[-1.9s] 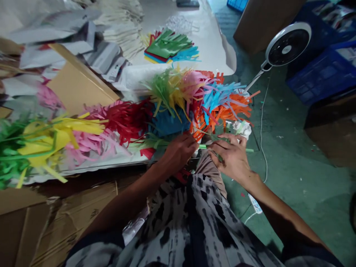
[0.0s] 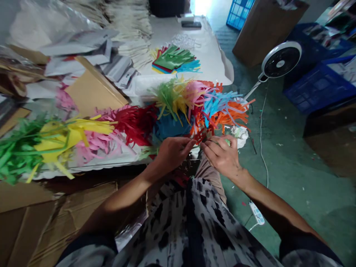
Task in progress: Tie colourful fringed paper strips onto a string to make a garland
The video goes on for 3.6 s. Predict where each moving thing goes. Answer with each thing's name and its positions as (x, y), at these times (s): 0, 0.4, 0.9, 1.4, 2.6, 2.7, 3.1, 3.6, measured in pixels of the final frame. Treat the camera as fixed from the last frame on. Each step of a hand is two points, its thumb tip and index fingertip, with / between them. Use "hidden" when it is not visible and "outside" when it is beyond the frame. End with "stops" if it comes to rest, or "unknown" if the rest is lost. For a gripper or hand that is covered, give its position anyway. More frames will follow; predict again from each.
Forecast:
light green fringed paper tassel: (195, 151) (179, 161) (185, 154) (137, 150) (105, 167) (101, 166) (117, 165) (122, 161)
left hand: (195, 144)/(193, 149) (201, 151)/(195, 157) (189, 139)/(186, 141) (147, 116)/(147, 107) (95, 147)/(107, 150) (92, 142)/(104, 145) (121, 140)/(126, 143) (142, 145)/(141, 140)
right hand: (206, 147)/(200, 148) (208, 149)/(201, 148) (189, 132)/(188, 138) (145, 107)/(143, 114) (145, 78)/(146, 81) (135, 78)/(139, 81) (122, 131)/(125, 131) (140, 138)/(141, 138)

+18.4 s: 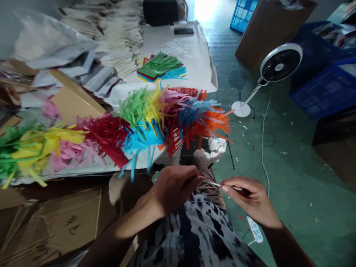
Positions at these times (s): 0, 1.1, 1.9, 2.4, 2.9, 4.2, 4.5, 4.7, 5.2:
white string: (214, 184) (217, 128) (199, 115) (228, 121) (196, 137) (168, 140) (165, 163) (170, 152) (176, 146)
orange fringed paper tassel: (214, 122) (214, 122) (214, 122) (217, 116) (192, 127) (173, 159) (175, 165) (177, 166) (181, 172)
left hand: (201, 179)/(193, 188) (192, 129)/(190, 130) (190, 106)/(192, 117) (187, 115)/(188, 124) (181, 107)/(181, 109) (153, 132)/(160, 133) (165, 146)/(167, 157) (166, 149)/(171, 143) (166, 161)/(166, 151)
right hand: (221, 189)/(218, 192) (219, 124)/(221, 132) (195, 117)/(191, 114) (218, 86)/(214, 91) (181, 121)/(192, 128) (171, 148)/(163, 141) (165, 156)/(163, 143) (168, 155)/(172, 160) (168, 155)/(173, 155)

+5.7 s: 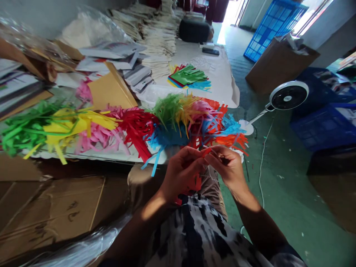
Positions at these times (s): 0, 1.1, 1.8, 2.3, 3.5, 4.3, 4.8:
white string: (210, 151) (207, 155) (209, 157) (213, 154) (203, 170) (216, 159) (217, 152)
orange fringed paper tassel: (194, 181) (200, 176) (198, 171) (202, 173) (206, 190) (202, 167) (203, 175)
left hand: (207, 159)/(202, 158) (202, 156)/(201, 158) (202, 157)/(202, 158) (205, 156)/(207, 153) (208, 157)/(209, 161) (204, 159)/(206, 158) (215, 155)/(210, 153)
right hand: (205, 156)/(203, 154) (205, 156)/(205, 159) (206, 154)/(206, 157) (209, 154)/(209, 160) (208, 161)/(211, 164) (209, 160)/(208, 160) (222, 159)/(217, 162)

